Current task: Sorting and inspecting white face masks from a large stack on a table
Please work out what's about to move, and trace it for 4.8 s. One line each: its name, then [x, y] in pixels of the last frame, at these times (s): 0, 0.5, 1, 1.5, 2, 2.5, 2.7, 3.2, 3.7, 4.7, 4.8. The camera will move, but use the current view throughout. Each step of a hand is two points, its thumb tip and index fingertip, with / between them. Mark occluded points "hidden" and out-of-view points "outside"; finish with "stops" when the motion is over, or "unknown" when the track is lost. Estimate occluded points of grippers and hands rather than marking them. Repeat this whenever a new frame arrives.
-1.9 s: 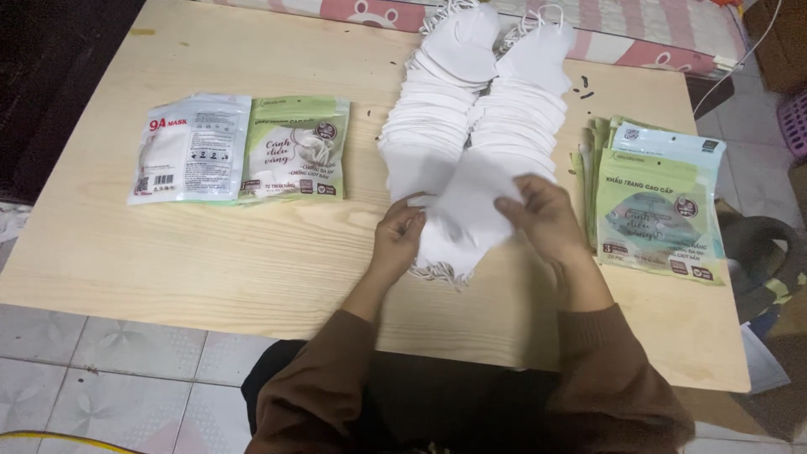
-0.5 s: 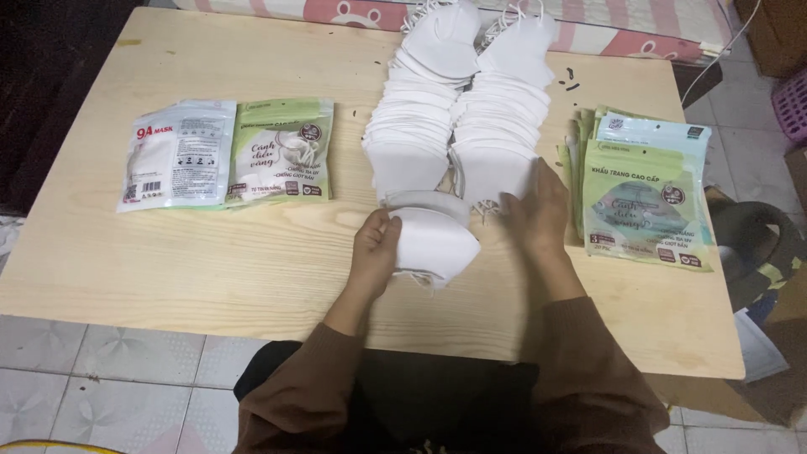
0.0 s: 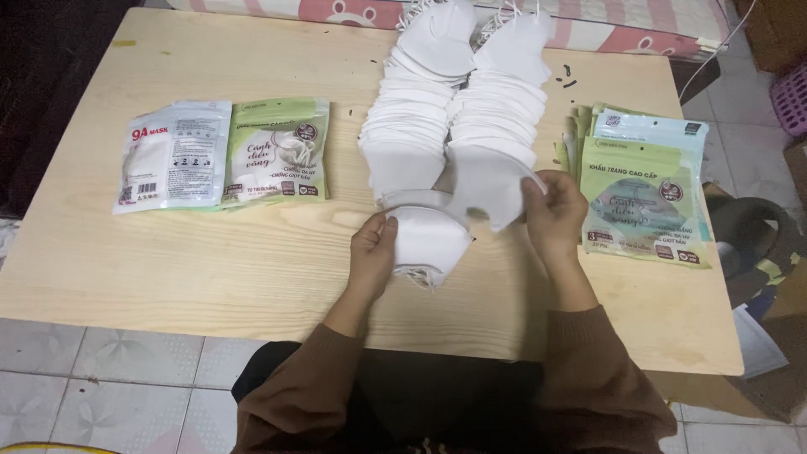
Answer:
stack of white face masks: [426, 242] [428, 238] [430, 252] [431, 266] [420, 246] [408, 242] [416, 242] [423, 241] [423, 241] [403, 241] [409, 243]
small stack of white face masks: [421, 198] [421, 198] [427, 206] [428, 209] [455, 193] [454, 181] stops
white face mask: [492, 185] [439, 230] hidden hidden hidden hidden hidden hidden hidden hidden hidden
white face mask: hidden hidden hidden hidden [463, 189] [472, 214] [439, 236] [426, 237] hidden hidden hidden
white face mask: hidden hidden hidden hidden hidden hidden hidden hidden [463, 190] [461, 228] [445, 238]
left hand: [390, 218]/[399, 210] [393, 216]/[398, 205] [402, 224]/[408, 212] [412, 241]/[420, 231] [393, 223]/[400, 214] [385, 218]/[391, 207] [388, 219]/[393, 210] [394, 218]/[398, 209] [393, 218]/[397, 209] [383, 216]/[387, 206] [385, 217]/[387, 207]
right hand: [529, 182]/[535, 177] [467, 219]/[471, 215] [448, 211]/[461, 198] [435, 225]/[450, 202] [477, 196]/[490, 172] [482, 198]/[489, 188] [444, 218]/[451, 211] [439, 222]/[447, 213] [484, 203]/[498, 176] [478, 204]/[489, 184] [466, 216]/[471, 202]

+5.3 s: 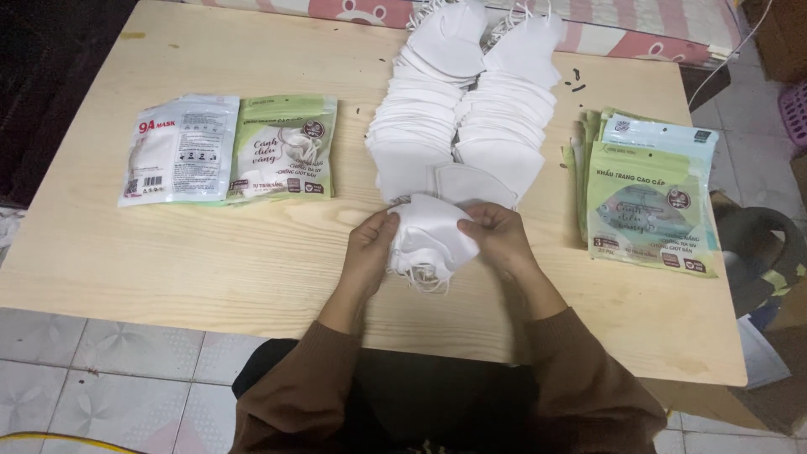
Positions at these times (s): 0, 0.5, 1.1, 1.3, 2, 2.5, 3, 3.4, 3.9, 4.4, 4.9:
white face mask: hidden hidden hidden [467, 188] [490, 196] [438, 232] hidden hidden hidden hidden hidden
white face mask: hidden hidden hidden hidden hidden hidden hidden [470, 188] [495, 176] [436, 229] hidden
right hand: [457, 223]/[463, 215] [465, 225]/[469, 217] [460, 222]/[463, 215] [487, 201]/[498, 181] [519, 188]/[524, 183] [455, 220]/[459, 220] [468, 203]/[480, 196] [487, 212]/[502, 192] [529, 183]/[539, 178] [461, 220]/[465, 214] [470, 204]/[483, 186]

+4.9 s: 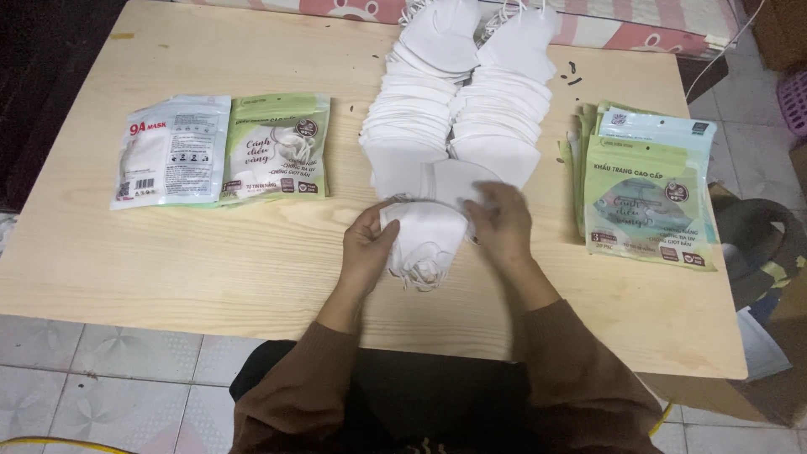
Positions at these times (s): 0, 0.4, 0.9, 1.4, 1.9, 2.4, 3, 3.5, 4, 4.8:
white face mask: hidden [464, 181] [456, 222] [432, 230] hidden hidden hidden hidden hidden hidden
white face mask: hidden hidden hidden hidden [461, 182] [482, 192] [435, 234] hidden hidden hidden
left hand: [401, 219]/[395, 201] [397, 230]/[409, 221] [394, 213]/[402, 209] [397, 217]/[398, 212] stops
right hand: [466, 201]/[480, 184] [487, 198]/[492, 190] [475, 203]/[477, 194] [457, 207]/[461, 199] [478, 207]/[491, 184] [521, 180]/[529, 179] [458, 217]/[462, 210] [478, 204]/[490, 183] [476, 207]/[488, 186] [502, 195]/[504, 193]

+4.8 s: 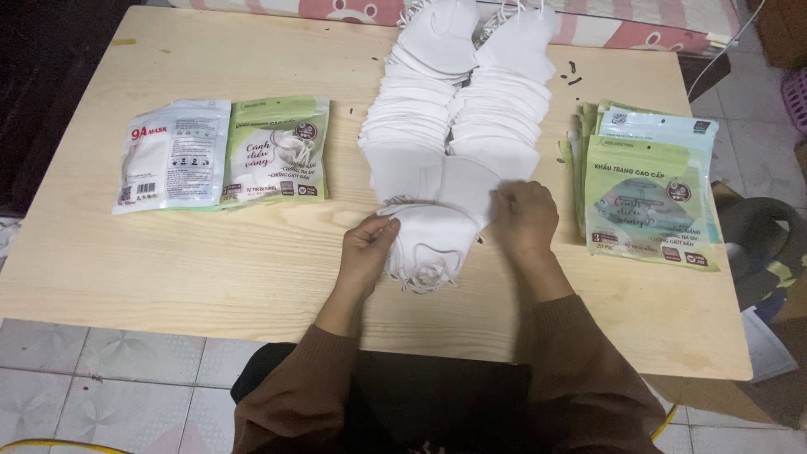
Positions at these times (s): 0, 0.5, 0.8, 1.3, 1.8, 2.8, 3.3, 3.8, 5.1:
white face mask: [470, 183] [470, 184] [471, 181] [447, 230] [434, 238] hidden hidden hidden hidden
white face mask: hidden hidden hidden hidden hidden [458, 215] [433, 236] hidden hidden
right hand: [502, 196]/[504, 194] [492, 203]/[505, 184] [493, 192]/[502, 183] [454, 221]/[462, 210] [456, 220]/[459, 210] [476, 200]/[480, 192] [458, 211]/[462, 205] [491, 193]/[495, 187] [472, 211]/[484, 186]

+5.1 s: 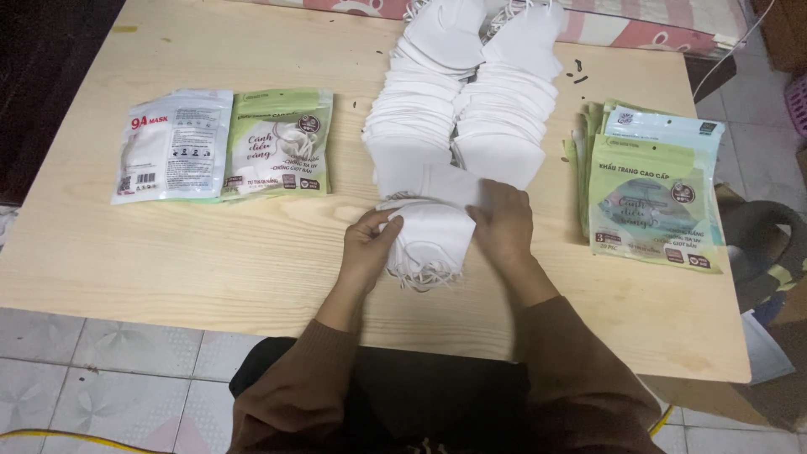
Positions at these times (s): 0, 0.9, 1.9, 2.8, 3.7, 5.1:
stack of white face masks: [429, 240] [426, 243] [434, 241] [415, 211] [440, 227] [371, 231]
white face mask: [455, 184] [450, 231] hidden hidden hidden hidden
left hand: [400, 217]/[401, 211] [395, 218]/[397, 214] [398, 217]/[398, 209] [393, 178]/[388, 161] [396, 172]/[402, 169] [382, 219]/[398, 212]
right hand: [475, 209]/[487, 184] [474, 207]/[474, 201] [468, 200]/[476, 191] [444, 182]/[443, 174] [436, 188]/[434, 181] [459, 225]/[465, 217]

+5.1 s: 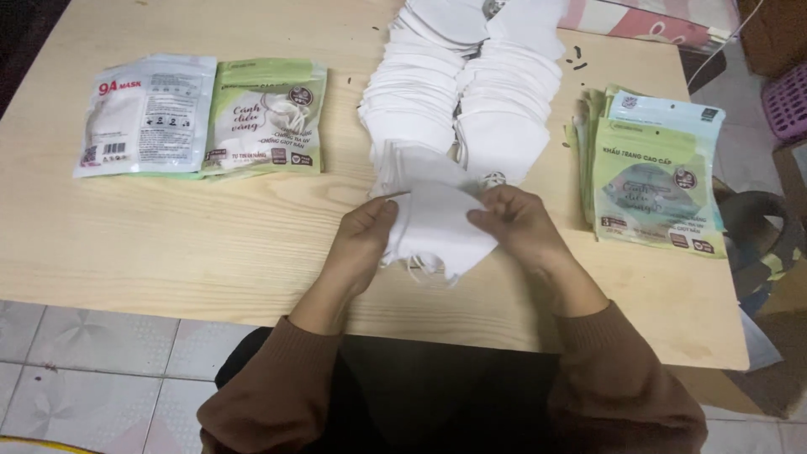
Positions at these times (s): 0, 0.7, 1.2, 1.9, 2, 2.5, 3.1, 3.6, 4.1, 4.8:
bunch of white face masks: [436, 227] [384, 196] [353, 180] [400, 222] [419, 226] [406, 209] [361, 182] [418, 219] [416, 219] [367, 186]
white face mask: hidden hidden [431, 187] [442, 229] [438, 228] hidden hidden hidden hidden hidden
white face mask: hidden hidden hidden hidden hidden hidden [482, 175] [433, 216] [420, 219] hidden
left hand: [391, 203]/[408, 196] [346, 181]/[356, 174] [304, 173]/[309, 163] [379, 197]/[393, 184] [380, 203]/[395, 191] [377, 198]/[384, 172] [315, 171]/[317, 152] [374, 192]/[382, 173] [379, 198]/[383, 175] [321, 174]/[316, 152]
right hand: [474, 209]/[480, 201] [458, 193]/[468, 175] [448, 195]/[459, 182] [461, 205]/[464, 195] [458, 209]/[460, 203] [462, 187]/[457, 182] [519, 161]/[523, 156] [464, 194]/[464, 190] [449, 194]/[446, 191] [473, 194]/[476, 186]

